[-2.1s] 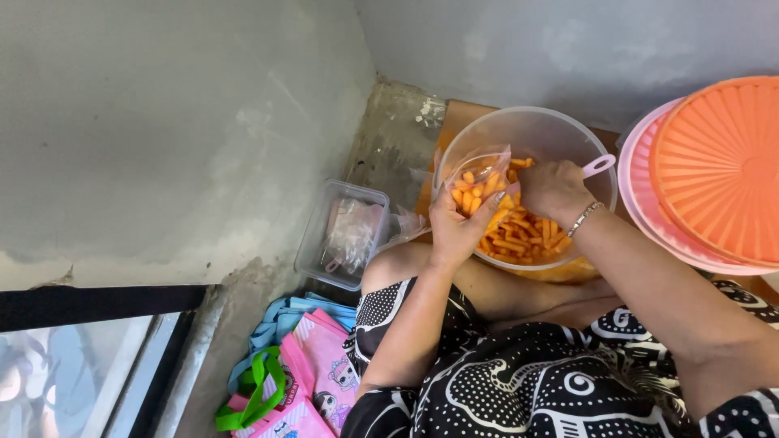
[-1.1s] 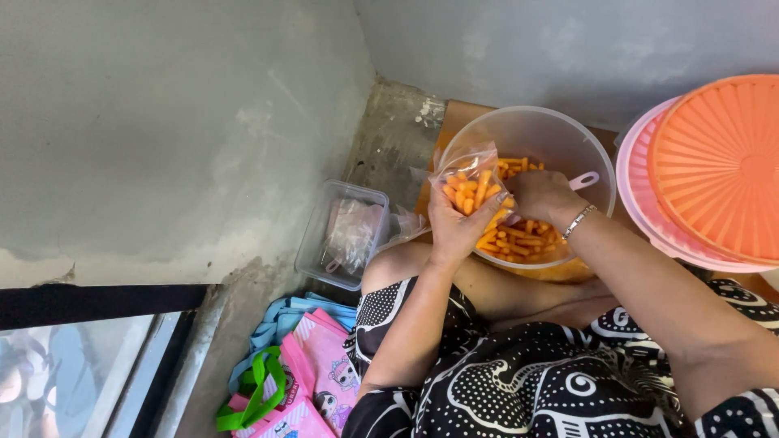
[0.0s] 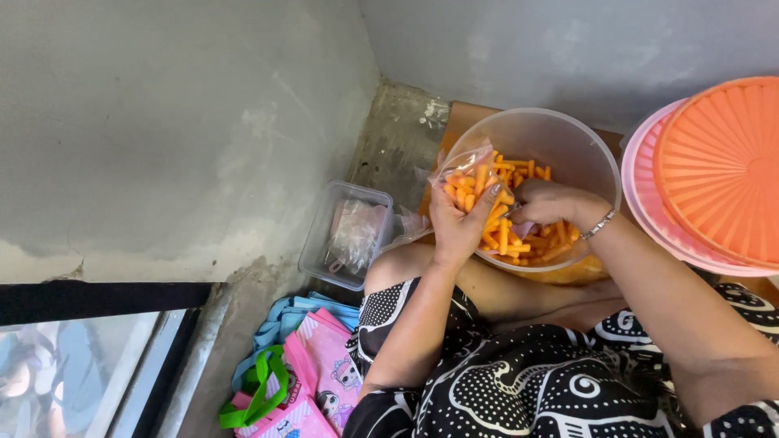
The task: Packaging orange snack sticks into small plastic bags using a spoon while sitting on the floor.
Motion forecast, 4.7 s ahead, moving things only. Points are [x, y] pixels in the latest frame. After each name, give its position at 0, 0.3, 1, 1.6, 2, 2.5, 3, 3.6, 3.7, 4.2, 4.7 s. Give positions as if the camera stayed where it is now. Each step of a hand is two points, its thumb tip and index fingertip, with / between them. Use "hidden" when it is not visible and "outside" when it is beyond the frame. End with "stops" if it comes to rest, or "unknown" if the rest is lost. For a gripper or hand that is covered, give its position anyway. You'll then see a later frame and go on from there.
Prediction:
small clear bag of orange snack sticks: [469, 180] [466, 178] [447, 183] [501, 200] [505, 205] [517, 202] stops
lilac plastic spoon: [526, 226] [535, 225] [519, 220] [545, 149] [522, 157] [538, 160] [531, 166] [550, 153] [551, 157] [548, 155] [556, 152]
left hand: [492, 182]/[471, 173] [493, 176]/[462, 166] [465, 180]/[430, 175] [517, 204]/[492, 178] [523, 210]/[504, 181] [534, 198]/[535, 174] [531, 203]/[519, 178] [529, 207]/[520, 182] [532, 209]/[520, 187] [535, 211]/[519, 183] [528, 208]/[519, 183]
right hand: [510, 226]/[523, 227] [525, 220]/[535, 225] [531, 206]/[522, 209] [572, 138]/[550, 140] [546, 146]/[528, 140] [559, 155]/[553, 153] [552, 160]/[547, 151] [553, 187]/[560, 139] [540, 196]/[555, 146] [544, 185]/[558, 170] [550, 181]/[553, 154]

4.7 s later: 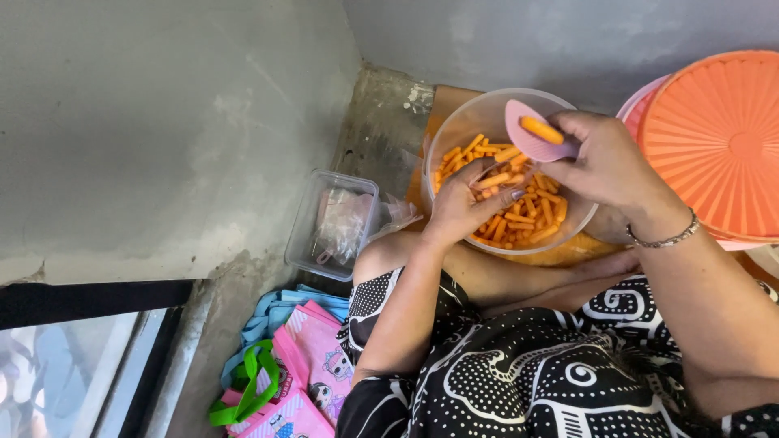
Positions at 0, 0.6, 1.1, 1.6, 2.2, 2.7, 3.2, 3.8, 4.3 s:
small clear bag of orange snack sticks: [499, 185] [498, 165] [496, 170] [501, 207] [514, 226] [528, 222] [523, 232] [526, 231] [479, 218]
lilac plastic spoon: [542, 134] [500, 194] [504, 193] [521, 182] [529, 193] [578, 179] [569, 210] [586, 200] [586, 170]
left hand: [514, 193]/[505, 167] [505, 205]/[494, 161] [507, 208]/[507, 168] [498, 181]/[506, 166] [504, 186]/[518, 173] [535, 221]/[532, 184] [538, 230]/[540, 192] [534, 218]/[535, 198] [462, 195]/[464, 186]
right hand: [536, 164]/[538, 137] [508, 205]/[502, 183] [528, 203]/[514, 183] [529, 187]/[527, 170] [560, 193]/[533, 179] [552, 197]/[552, 182] [555, 224]/[546, 199] [563, 219]/[566, 178] [601, 190]/[594, 167]

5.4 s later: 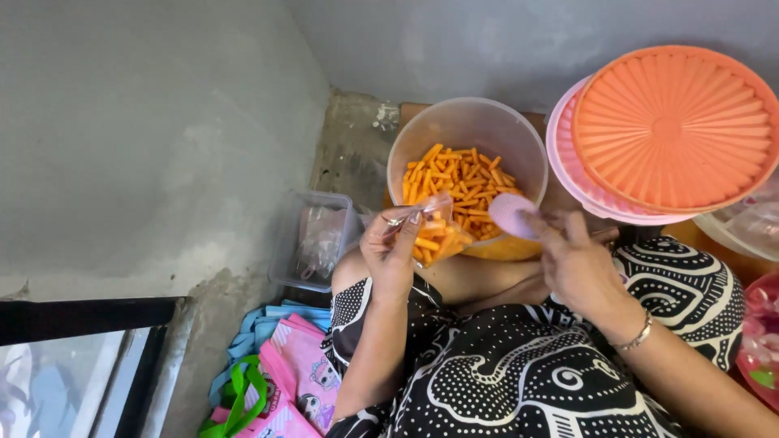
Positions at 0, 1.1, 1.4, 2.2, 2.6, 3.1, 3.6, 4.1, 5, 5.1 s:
small clear bag of orange snack sticks: [431, 234] [342, 272] [343, 281] [355, 283] [356, 281] [356, 277] [371, 278] [405, 278] [497, 283] [504, 285]
lilac plastic spoon: [517, 217] [481, 329] [471, 297] [454, 256] [458, 176] [474, 247] [439, 232] [466, 161] [471, 170] [471, 170]
round orange ribbed lid: [673, 129] [468, 217] [472, 195] [467, 166] [464, 166] [470, 166] [449, 157] stops
round clear plastic snack tub: [467, 174] [467, 174] [467, 174] [467, 174] [467, 174] [462, 234] [443, 220] [453, 231] stops
left hand: [416, 217]/[416, 212] [303, 268]/[297, 265] [302, 276]/[298, 275] [316, 272]/[311, 269] [319, 270]/[316, 267] [321, 267]/[316, 266] [341, 263]/[339, 258] [383, 260]/[381, 256] [498, 260]/[497, 254] [504, 261]/[502, 250]
right hand: [550, 255]/[525, 213] [509, 299]/[500, 298] [503, 281]/[491, 275] [483, 257]/[473, 238] [484, 175]/[477, 145] [498, 254]/[488, 228] [458, 241]/[451, 218] [477, 178]/[478, 148] [519, 272]/[509, 256] [520, 262]/[516, 263]

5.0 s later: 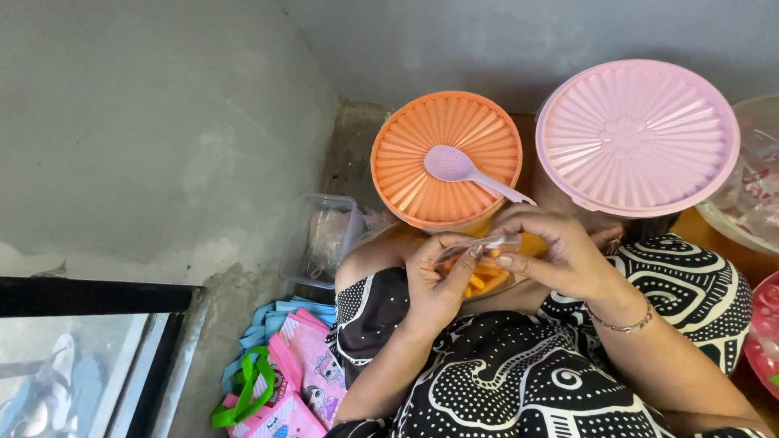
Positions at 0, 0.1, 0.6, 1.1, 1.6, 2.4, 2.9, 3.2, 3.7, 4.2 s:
small clear bag of orange snack sticks: [478, 270] [485, 271] [491, 267] [500, 265] [504, 261] [500, 267] [516, 289] [515, 282] [519, 270] [524, 265]
left hand: [481, 249]/[479, 242] [484, 248]/[483, 238] [475, 240]/[478, 234] [491, 248]/[490, 250] [502, 252]/[501, 259] [480, 248]/[474, 259] [516, 278]/[509, 258] [508, 268]/[506, 267] [502, 266]/[497, 266] [489, 273]/[486, 275]
right hand: [498, 258]/[490, 244] [500, 250]/[497, 251] [506, 241]/[508, 244] [513, 249]/[514, 241] [512, 252]/[517, 258] [528, 247]/[542, 250] [521, 270]/[534, 273] [527, 263]/[551, 266] [527, 251]/[540, 260] [540, 245]/[548, 252]

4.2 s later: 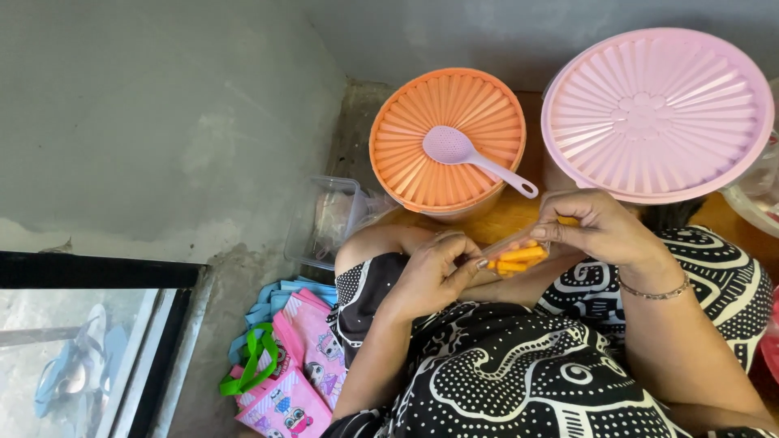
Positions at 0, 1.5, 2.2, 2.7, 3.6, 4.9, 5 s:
small clear bag of orange snack sticks: [517, 255] [503, 283] [491, 263] [486, 256] [494, 272] [510, 282] [493, 265]
left hand: [480, 263]/[478, 265] [521, 294]/[509, 277] [504, 275]/[496, 254] [499, 262]/[487, 249] [514, 278]/[498, 266] [520, 298]/[506, 279] [498, 289]/[495, 261]
right hand: [535, 236]/[544, 243] [496, 253]/[500, 254] [497, 246]/[507, 251] [506, 236]/[524, 244] [501, 249]/[510, 252] [518, 216]/[528, 233] [525, 208]/[533, 224]

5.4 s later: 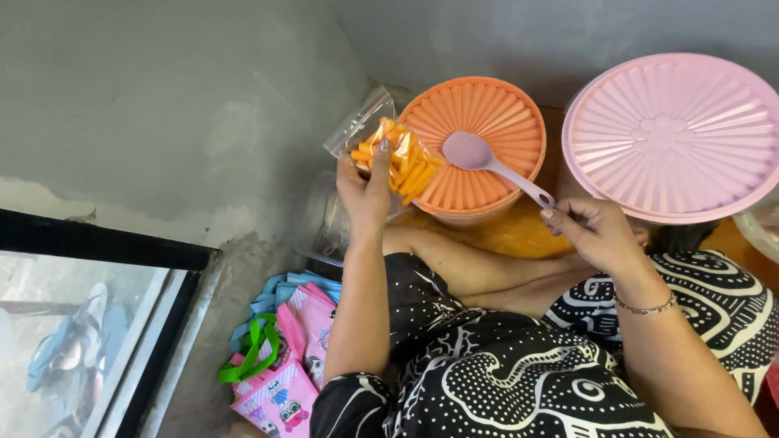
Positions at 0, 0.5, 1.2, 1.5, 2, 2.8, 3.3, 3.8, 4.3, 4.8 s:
small clear bag of orange snack sticks: [389, 152] [409, 172] [411, 152] stops
lilac plastic spoon: [478, 157] [476, 159] [518, 136] [511, 136] stops
empty clear plastic bag: [390, 206] [390, 206] [390, 206] [390, 206] [398, 206] [383, 196] [394, 200] [391, 196] stops
left hand: [383, 145]/[374, 146] [416, 152]/[383, 156] [351, 169]/[340, 163] [329, 214]/[317, 215] [388, 217]/[390, 214] [366, 202]/[365, 210] [387, 211]/[388, 213] [386, 216]/[385, 217] [385, 200]/[380, 210] [401, 206]/[388, 215]
right hand: [545, 215]/[546, 223] [511, 207]/[528, 175] [524, 202]/[531, 170] [535, 193]/[547, 162] [533, 194]/[544, 181] [547, 188]/[552, 174] [551, 193]/[554, 182] [547, 193]/[548, 184] [550, 194]/[551, 184] [547, 196]/[543, 184]

